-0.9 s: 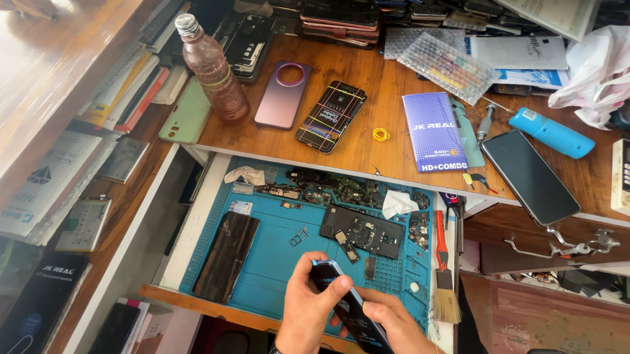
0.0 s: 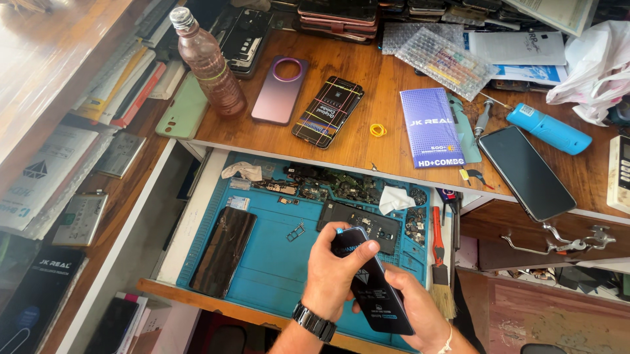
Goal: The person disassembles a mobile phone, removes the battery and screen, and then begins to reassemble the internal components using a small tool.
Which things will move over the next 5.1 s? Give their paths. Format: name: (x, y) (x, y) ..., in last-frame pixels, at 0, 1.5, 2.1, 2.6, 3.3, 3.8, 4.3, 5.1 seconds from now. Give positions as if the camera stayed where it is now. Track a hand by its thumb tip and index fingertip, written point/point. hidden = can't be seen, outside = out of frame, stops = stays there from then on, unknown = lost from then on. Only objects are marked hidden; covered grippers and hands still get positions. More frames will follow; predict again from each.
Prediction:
blue-edged smartphone with printed screen film and exposed battery: (372, 282) (381, 293) (382, 294) (383, 294) (386, 275) (386, 273) (327, 283) (328, 291)
small silver precision screwdriver: (482, 120) (482, 120) (482, 120) (482, 120) (482, 120) (482, 120) (478, 136) (472, 160)
left hand: (374, 243)/(356, 234) (381, 245)/(358, 247) (382, 245)/(362, 247) (382, 246)/(360, 251) (303, 265)/(299, 226) (339, 241)/(329, 223) (317, 262)/(332, 252) (341, 279)/(342, 272)
right hand: (385, 270)/(354, 270) (390, 266)/(353, 277) (391, 266)/(354, 278) (390, 267)/(354, 280) (410, 253)/(363, 249) (411, 251)/(364, 250) (457, 142)/(465, 141) (479, 158)/(472, 143)

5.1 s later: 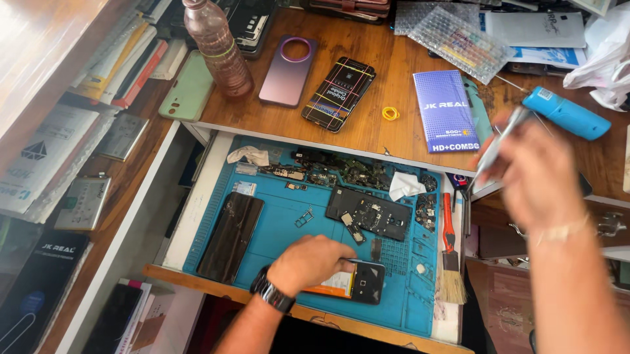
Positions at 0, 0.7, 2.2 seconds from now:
blue-edged smartphone with printed screen film and exposed battery: (340, 279) (331, 282) (326, 287)
small silver precision screwdriver: (496, 147) (362, 230) (330, 202)
left hand: (354, 267)/(353, 260) (337, 272)/(335, 256) (322, 285)/(309, 260)
right hand: (504, 145)/(496, 130) (360, 238)/(375, 237) (333, 202)/(334, 195)

